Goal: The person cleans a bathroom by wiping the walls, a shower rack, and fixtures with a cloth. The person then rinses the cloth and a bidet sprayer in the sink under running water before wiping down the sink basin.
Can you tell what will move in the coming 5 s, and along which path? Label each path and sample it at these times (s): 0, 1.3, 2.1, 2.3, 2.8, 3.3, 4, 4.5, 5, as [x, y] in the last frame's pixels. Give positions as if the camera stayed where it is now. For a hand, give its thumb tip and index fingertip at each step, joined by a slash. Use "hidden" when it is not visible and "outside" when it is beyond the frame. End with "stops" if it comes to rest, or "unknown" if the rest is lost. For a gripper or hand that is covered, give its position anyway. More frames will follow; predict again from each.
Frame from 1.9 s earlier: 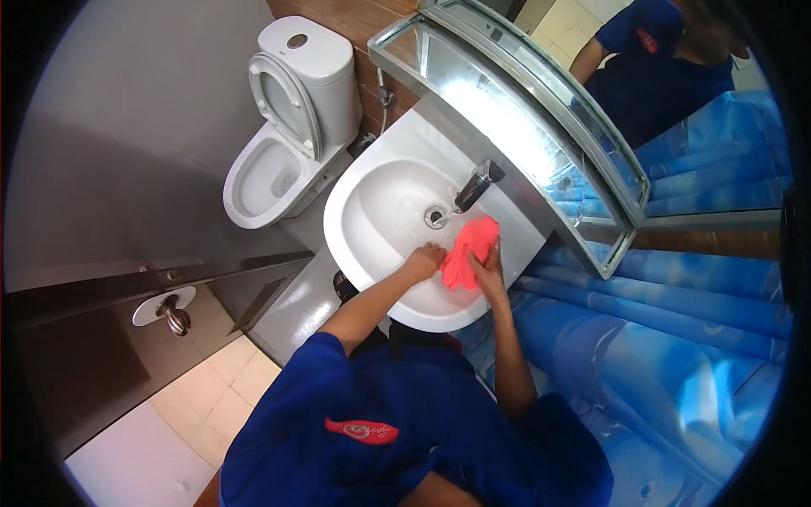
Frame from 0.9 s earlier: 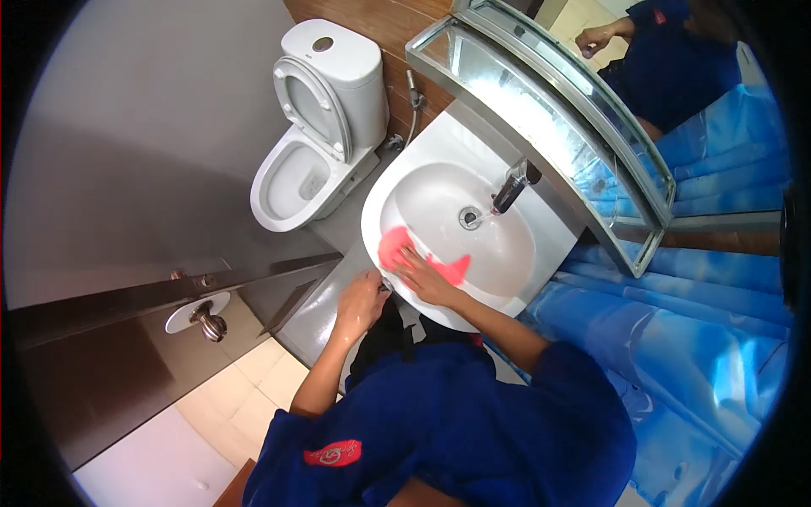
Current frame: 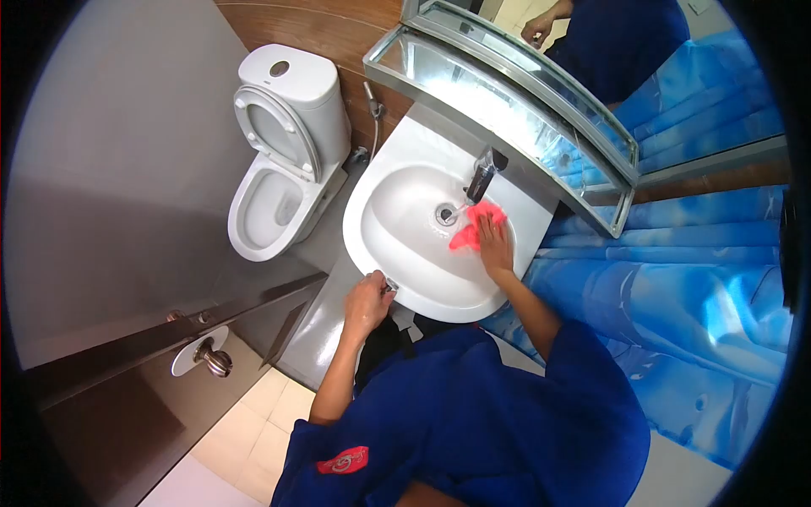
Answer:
pink cleaning cloth: [478, 224] [421, 180] [470, 211] [485, 236] [442, 254] [480, 220] [446, 220] [444, 217] [452, 219]
metal drain stopper plug: [389, 286] [405, 282] [404, 286] [418, 274] [402, 233] [462, 201] [449, 133] [451, 137] [454, 141]
left hand: [391, 294]/[381, 288] [404, 288]/[398, 280] [402, 292]/[399, 287] [419, 281]/[411, 276] [406, 242]/[401, 231] [466, 213]/[467, 202] [456, 144]/[456, 136] [473, 144]/[476, 130] [442, 171]/[449, 149]
right hand: [482, 242]/[480, 225] [417, 142]/[448, 123] [501, 222]/[509, 202] [520, 269]/[523, 249] [412, 276]/[417, 278] [490, 216]/[488, 211] [446, 229]/[454, 218] [449, 227]/[457, 206] [462, 222]/[462, 204]

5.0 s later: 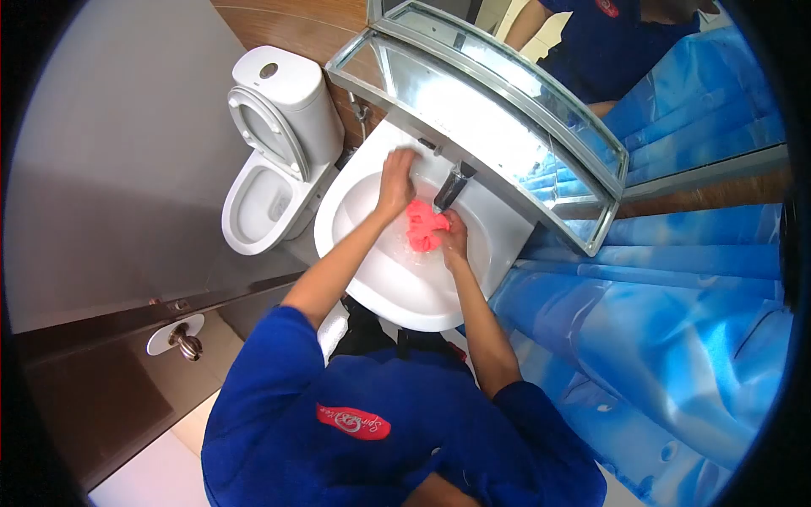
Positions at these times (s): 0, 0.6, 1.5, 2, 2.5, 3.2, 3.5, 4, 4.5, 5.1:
pink cleaning cloth: [424, 226] [434, 249] [414, 253] [416, 259] [420, 293] [454, 218] [435, 222] [470, 271] stops
left hand: [412, 176]/[418, 154] [434, 261]/[440, 233] [405, 245]/[407, 238] [405, 261]/[406, 251] [417, 277]/[419, 273] [404, 235]/[409, 218] [412, 225]/[412, 217] [422, 215]/[421, 210] [418, 216]/[413, 214] [418, 224]/[414, 223]
right hand: [434, 229]/[436, 211] [433, 258]/[436, 237] [401, 270]/[404, 262] [414, 268]/[418, 244] [404, 308]/[394, 293] [453, 236]/[464, 212] [443, 232]/[445, 212] [467, 287]/[479, 261] stops

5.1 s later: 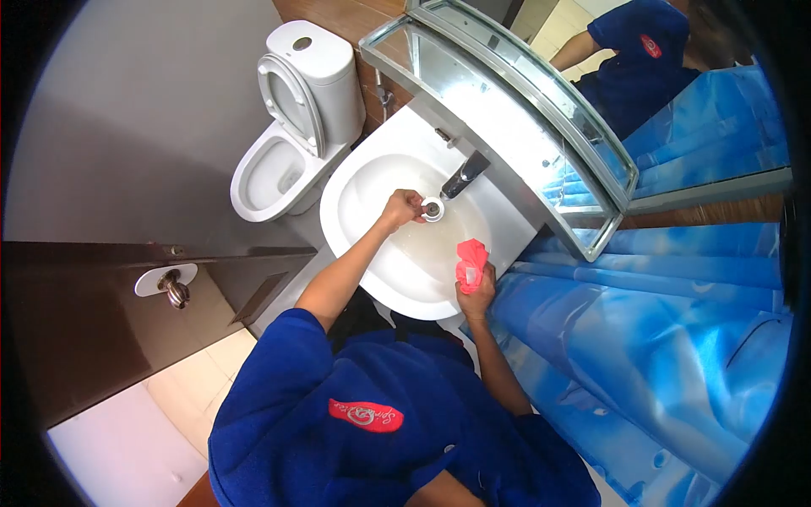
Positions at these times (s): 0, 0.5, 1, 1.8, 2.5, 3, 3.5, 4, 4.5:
pink cleaning cloth: [470, 265] [470, 265] [469, 266] [470, 265] [494, 242] [504, 213] stops
metal drain strainer basket: [430, 209] [426, 215] [435, 212] [424, 217] [422, 221] [405, 222] [391, 233] [283, 181] [236, 131]
chrome bidet sprayer with hose: [380, 86] [380, 86] [380, 86] [380, 86] [380, 86] [380, 86] [380, 86] [381, 84] [308, 120]
left hand: [424, 210]/[420, 208] [415, 241]/[418, 226] [441, 209]/[432, 215] [430, 207]/[421, 222] [424, 200]/[426, 223] [417, 209]/[411, 219] [410, 247]/[400, 233] [308, 204]/[306, 192] [253, 148]/[257, 145]
right hand: [461, 279]/[480, 261] [461, 279]/[480, 260] [461, 278]/[481, 258] [460, 279]/[480, 260] [480, 251]/[504, 236] [490, 232]/[516, 220] [377, 147]/[376, 137] [374, 96]/[377, 86] [295, 141]/[319, 120]

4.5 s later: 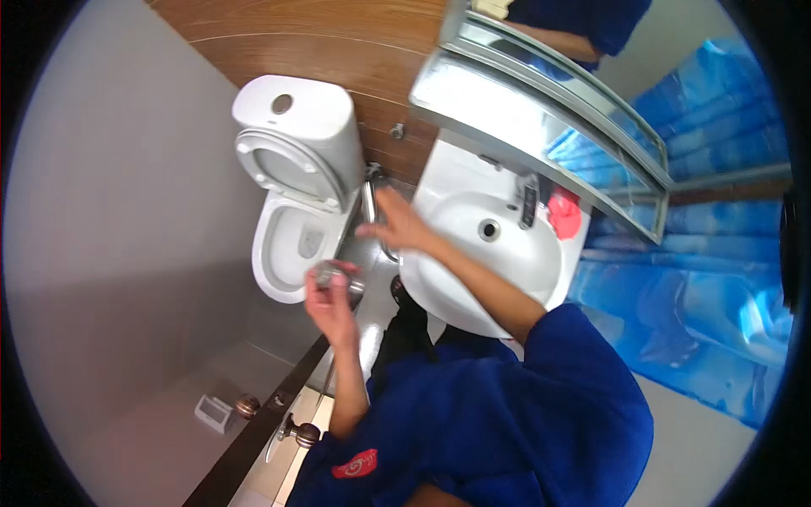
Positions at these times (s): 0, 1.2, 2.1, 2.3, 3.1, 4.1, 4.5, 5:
metal drain strainer basket: [337, 280] [492, 250] [495, 250] [495, 250] [501, 255] [502, 256] [508, 253] [503, 260]
chrome bidet sprayer with hose: [370, 205] [525, 281] [516, 277] [516, 277] [519, 277] [524, 280] stops
left hand: [338, 273]/[335, 265] [496, 259]/[498, 244] [506, 260]/[503, 245] [506, 259]/[503, 245] [502, 262]/[499, 248] [500, 258]/[505, 245] [510, 254]/[512, 253] [497, 247]/[506, 256]
right hand: [360, 233]/[372, 197] [524, 265]/[514, 271] [513, 260]/[505, 267] [513, 259]/[505, 266] [517, 260]/[507, 266] [523, 263]/[512, 268] stops

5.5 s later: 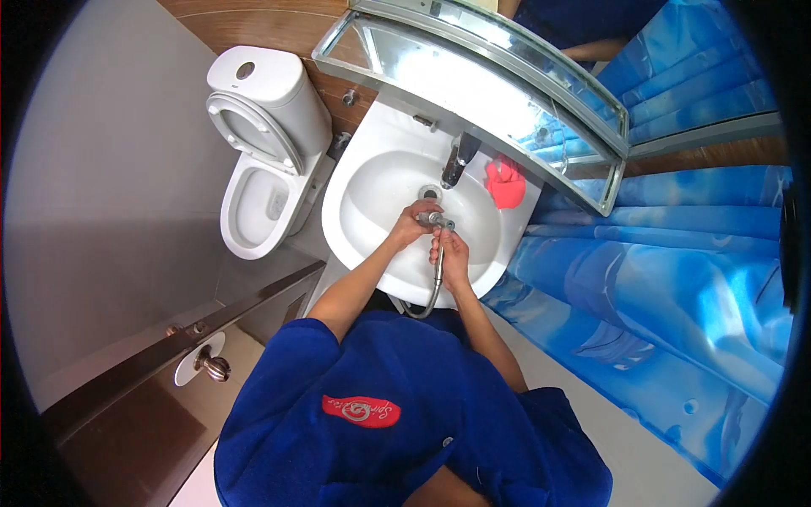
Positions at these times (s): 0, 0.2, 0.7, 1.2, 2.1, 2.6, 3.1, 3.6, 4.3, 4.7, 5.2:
metal drain strainer basket: [427, 219] [430, 221] [431, 223] [429, 223] [435, 225] [434, 227] [439, 226] [431, 227] [403, 227] [392, 195] hidden
chrome bidet sprayer with hose: [444, 245] [439, 245] [441, 247] [438, 244] [447, 247] [446, 246] [449, 249] [452, 252] [406, 272] [408, 252] [430, 262]
left hand: [435, 229]/[440, 212] [439, 231]/[446, 215] [441, 232]/[446, 217] [441, 232]/[446, 215] [447, 235]/[451, 219] [444, 234]/[448, 220] [437, 228]/[445, 215] [425, 215]/[437, 220] [407, 235]/[406, 223] [407, 199]/[400, 188] [464, 174]/[475, 153]

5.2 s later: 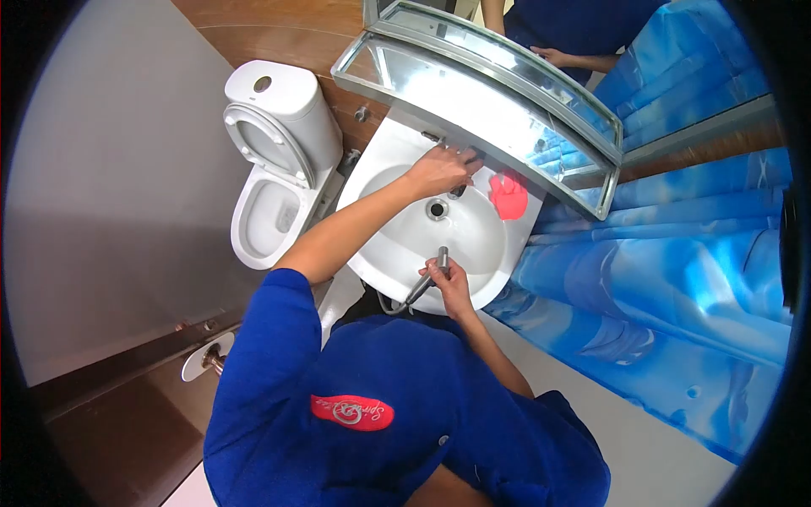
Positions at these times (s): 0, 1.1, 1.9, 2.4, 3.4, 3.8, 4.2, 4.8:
chrome bidet sprayer with hose: [437, 267] [455, 285] [453, 286] [451, 284] [453, 287] [433, 300] [413, 240] [322, 128]
left hand: [469, 185]/[479, 164] [417, 234]/[425, 207] [419, 231]/[421, 200] [436, 228]/[433, 211] [458, 229]/[458, 207] [440, 234]/[451, 211] [404, 240]/[419, 246] [322, 145]/[320, 133]
right hand: [431, 267]/[429, 265] [447, 290]/[446, 285] [445, 291]/[445, 286] [441, 289]/[443, 284] [441, 294]/[443, 286] [422, 317]/[425, 303] [413, 235]/[419, 234] [472, 186]/[493, 164]

